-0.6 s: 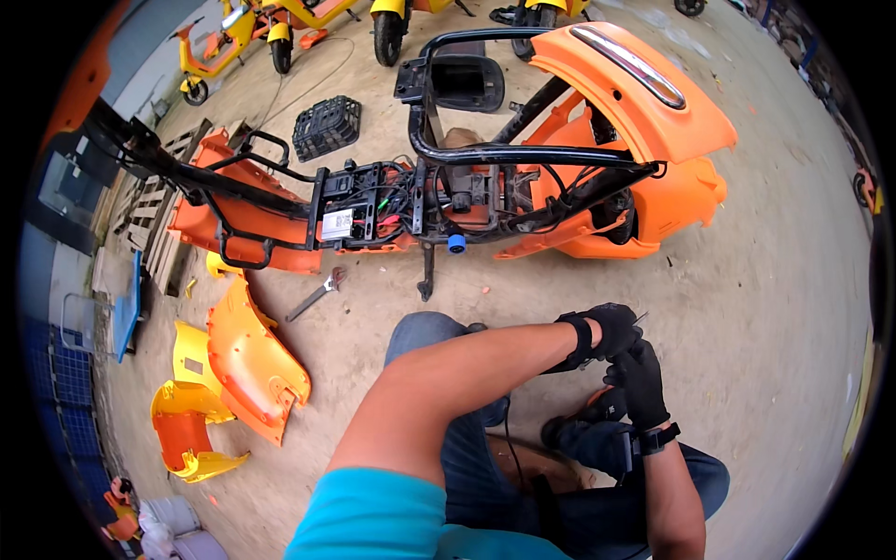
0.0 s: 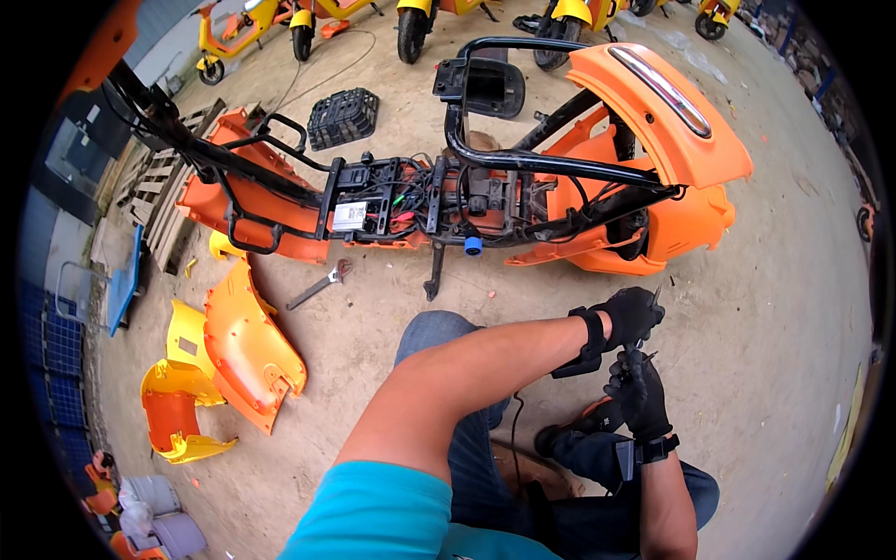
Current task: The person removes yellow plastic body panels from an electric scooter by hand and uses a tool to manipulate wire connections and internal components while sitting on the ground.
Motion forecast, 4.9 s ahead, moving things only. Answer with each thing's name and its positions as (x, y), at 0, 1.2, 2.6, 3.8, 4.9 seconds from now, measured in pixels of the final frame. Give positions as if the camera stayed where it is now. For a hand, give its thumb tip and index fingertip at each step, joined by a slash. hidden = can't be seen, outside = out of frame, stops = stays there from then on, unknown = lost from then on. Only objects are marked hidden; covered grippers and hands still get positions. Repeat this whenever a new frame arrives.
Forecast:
long silver screwdriver bit: (655, 297) (671, 288) (730, 290) (639, 101) (652, 119)
small dark metal driver tool: (645, 358) (667, 354) (655, 362) hidden hidden
left hand: (660, 317)/(646, 328) (683, 313)/(666, 325) (708, 305)/(695, 293) (630, 126)/(616, 97) (629, 136)/(621, 119)
right hand: (635, 358)/(623, 357) (659, 349)/(650, 343) (661, 348)/(643, 352) (639, 352)/(620, 366) (621, 363)/(613, 366)

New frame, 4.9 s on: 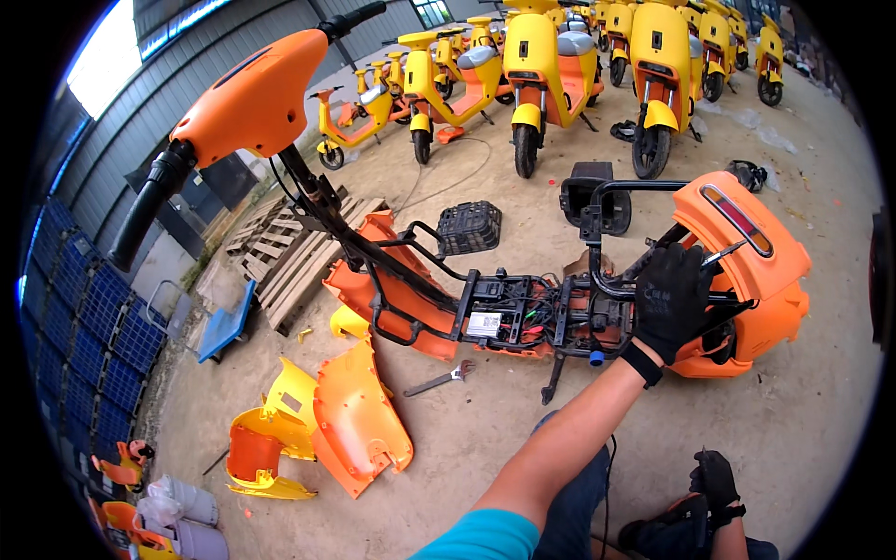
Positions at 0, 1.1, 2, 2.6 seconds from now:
long silver screwdriver bit: (722, 253) (719, 281) (703, 282) hidden
small dark metal driver tool: hidden (695, 386) (674, 408) (681, 384)
left hand: (707, 270)/(702, 257) (695, 287)/(689, 271) (686, 281)/(681, 280) (670, 255)/(661, 248)
right hand: (702, 455)/(695, 458) (693, 393)/(690, 388) (677, 412)/(671, 412) (680, 390)/(672, 389)

